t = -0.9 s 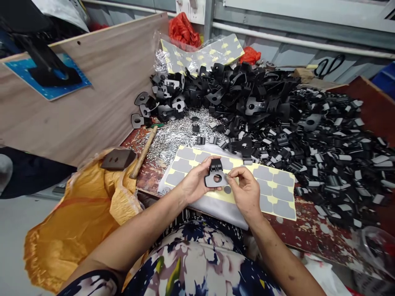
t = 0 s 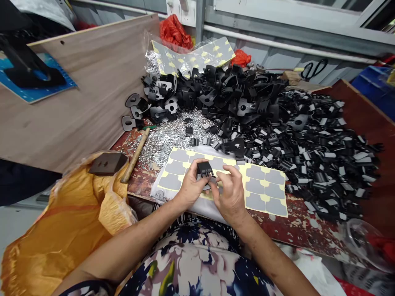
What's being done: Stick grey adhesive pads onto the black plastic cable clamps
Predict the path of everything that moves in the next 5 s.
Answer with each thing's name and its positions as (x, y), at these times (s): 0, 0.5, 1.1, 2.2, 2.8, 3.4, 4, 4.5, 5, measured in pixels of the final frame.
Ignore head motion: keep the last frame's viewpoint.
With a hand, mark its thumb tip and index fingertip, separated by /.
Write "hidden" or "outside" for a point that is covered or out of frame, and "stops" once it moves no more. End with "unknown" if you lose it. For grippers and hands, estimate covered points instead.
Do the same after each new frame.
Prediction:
black plastic cable clamp: (206, 173) (174, 129) hidden hidden hidden hidden hidden hidden hidden
black plastic cable clamp: (235, 148) (238, 147) (188, 158) (204, 170) (202, 169) (205, 177) hidden hidden hidden
black plastic cable clamp: hidden hidden hidden hidden hidden hidden (231, 125) (202, 168) (196, 157)
grey adhesive pad: (208, 181) (179, 135) hidden hidden hidden hidden hidden hidden hidden
grey adhesive pad: hidden (196, 171) (197, 172) (205, 176) (202, 175) (208, 187) hidden hidden hidden
grey adhesive pad: hidden (218, 163) (218, 163) (218, 163) (218, 163) (218, 163) (218, 163) (216, 168) (213, 173)
left hand: (214, 177)/(207, 162) (179, 141)/(167, 115) (194, 156)/(190, 146) (198, 156)/(207, 155) (198, 159)/(204, 156) (210, 184)/(209, 167) (200, 159)/(201, 151) (210, 159)/(203, 147) (201, 157)/(195, 146)
right hand: (215, 181)/(216, 174) (240, 151)/(238, 146) (206, 177)/(203, 171) (217, 173)/(219, 169) (215, 172)/(216, 170) (208, 182)/(218, 159) (235, 130)/(229, 123) (217, 171)/(215, 168) (226, 179)/(222, 180)

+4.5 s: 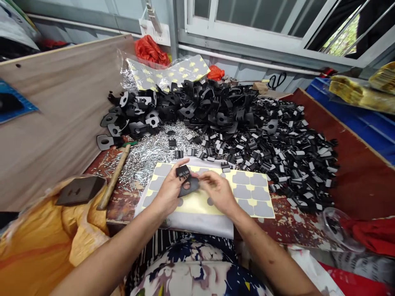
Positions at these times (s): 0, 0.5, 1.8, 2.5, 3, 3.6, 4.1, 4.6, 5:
black plastic cable clamp: (187, 181) (181, 170) (192, 183) (190, 189) (199, 188) (173, 191) hidden hidden hidden
black plastic cable clamp: hidden hidden hidden hidden hidden hidden hidden (195, 158) (161, 127)
grey adhesive pad: (201, 179) (199, 184) (193, 190) (194, 197) (199, 197) (172, 199) hidden hidden hidden
yellow backing sheet of grey pads: (207, 192) (207, 192) (207, 192) (207, 192) (207, 192) (212, 190) (222, 186) (222, 186) (217, 191)
left hand: (193, 171)/(187, 159) (186, 169)/(180, 158) (192, 176)/(194, 167) (200, 189)/(191, 176) (199, 190)/(198, 183) (181, 185)/(177, 183) (202, 173)/(202, 171) (197, 164)/(193, 154) (164, 138)/(172, 121)
right hand: (202, 181)/(200, 179) (212, 188)/(209, 189) (206, 183)/(205, 180) (204, 191)/(210, 182) (209, 187)/(206, 189) (207, 200)/(202, 188) (236, 122)/(234, 130) (204, 174)/(196, 170) (196, 201)/(187, 204)

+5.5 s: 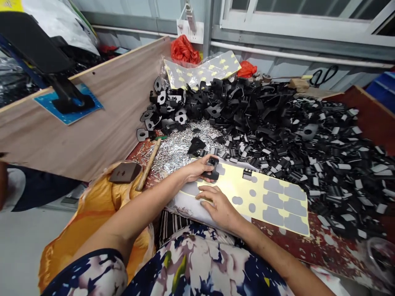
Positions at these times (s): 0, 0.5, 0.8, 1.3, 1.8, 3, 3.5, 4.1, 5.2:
black plastic cable clamp: (211, 169) (215, 177) (215, 178) (215, 179) (212, 179) hidden hidden hidden hidden
black plastic cable clamp: (196, 146) (196, 146) (196, 146) (196, 146) (196, 146) (196, 146) (187, 152) (203, 171) (207, 176)
grey adhesive pad: (190, 188) (217, 186) (216, 184) (215, 184) (214, 186) hidden hidden hidden hidden
grey adhesive pad: (193, 184) (193, 184) (193, 184) (193, 184) (193, 184) (193, 184) (193, 184) (193, 184) (207, 183)
left hand: (218, 171)/(219, 161) (211, 163)/(218, 162) (212, 165)/(220, 164) (214, 170)/(219, 165) (219, 182)/(214, 166) unknown
right hand: (203, 204)/(195, 201) (229, 182)/(232, 181) (228, 182)/(230, 180) (227, 182)/(228, 181) (221, 184)/(226, 171) (227, 190)/(220, 173) (193, 156)/(187, 147) (203, 205)/(199, 202) (222, 177)/(224, 176)

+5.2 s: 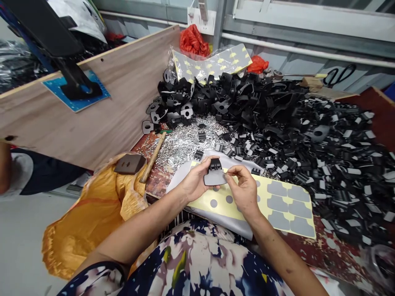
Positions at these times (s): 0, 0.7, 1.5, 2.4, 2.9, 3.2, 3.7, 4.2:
black plastic cable clamp: (215, 172) (214, 174) (202, 172) hidden hidden hidden hidden hidden
black plastic cable clamp: hidden hidden hidden (331, 139) (205, 166) (203, 165) (214, 175) (198, 160)
grey adhesive pad: (215, 178) (215, 184) (202, 180) hidden hidden hidden hidden hidden
grey adhesive pad: (219, 175) (219, 175) (219, 175) (219, 175) (222, 175) (217, 180) (224, 182) (237, 171)
left hand: (212, 158)/(220, 160) (223, 175)/(216, 164) (209, 174)/(205, 170) (234, 197)/(234, 194) (212, 167)/(204, 155) (209, 166)/(203, 156) (214, 163)/(217, 162) (226, 179)/(222, 172)
right hand: (227, 174)/(229, 173) (223, 179)/(229, 170) (236, 196)/(232, 199) (319, 139)/(327, 129) (232, 180)/(226, 178) (229, 188)/(223, 190) (235, 180)/(240, 172) (248, 180)/(255, 176)

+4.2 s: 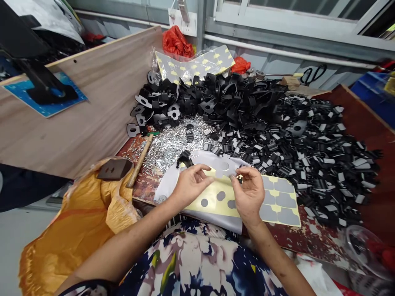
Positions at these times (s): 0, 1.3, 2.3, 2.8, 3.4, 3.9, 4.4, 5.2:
black plastic cable clamp: (184, 160) (198, 166) (207, 171) (204, 180) (203, 180) (204, 180) (205, 181) (201, 180)
grey adhesive pad: (223, 168) (230, 177) (217, 185) (209, 187) (205, 187) stops
left hand: (212, 177)/(209, 171) (193, 166)/(181, 172) (207, 176)/(204, 155) (198, 169)/(207, 165) (198, 168)/(209, 167) (201, 175)/(207, 167) (203, 179)/(207, 168) (208, 183)/(199, 169)
right hand: (233, 175)/(239, 172) (244, 179)/(248, 174) (227, 185)/(231, 180) (220, 185)/(224, 181) (216, 184)/(219, 181) stops

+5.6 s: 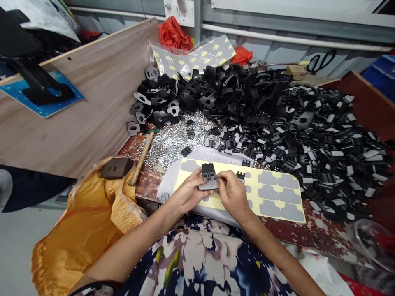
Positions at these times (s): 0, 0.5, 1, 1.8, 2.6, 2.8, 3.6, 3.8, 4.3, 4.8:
black plastic cable clamp: (209, 177) (203, 178) (167, 126) hidden hidden hidden hidden hidden hidden hidden
black plastic cable clamp: hidden hidden hidden (202, 165) (196, 199) (187, 188) (190, 175) (191, 175) (191, 175) (196, 173)
grey adhesive pad: (209, 185) (205, 183) (168, 133) hidden hidden hidden hidden hidden hidden hidden
grey adhesive pad: (189, 166) (189, 166) (189, 166) hidden (189, 168) (194, 163) (196, 181) (196, 181) (197, 184) (198, 181)
left hand: (209, 179)/(208, 170) (205, 176)/(205, 172) (168, 132)/(167, 132) (208, 168)/(197, 148) (197, 200)/(203, 194) (191, 187)/(194, 172) (186, 165)/(194, 160) (185, 165)/(194, 160) (199, 177)/(192, 166) (197, 176)/(195, 165)
right hand: (222, 179)/(217, 179) (221, 189)/(218, 193) (227, 174)/(221, 159) (221, 157)/(215, 156) (191, 163)/(180, 155) (199, 166)/(204, 155) (203, 177)/(207, 171) (203, 177)/(207, 171) (204, 181)/(201, 178) (207, 177)/(206, 176)

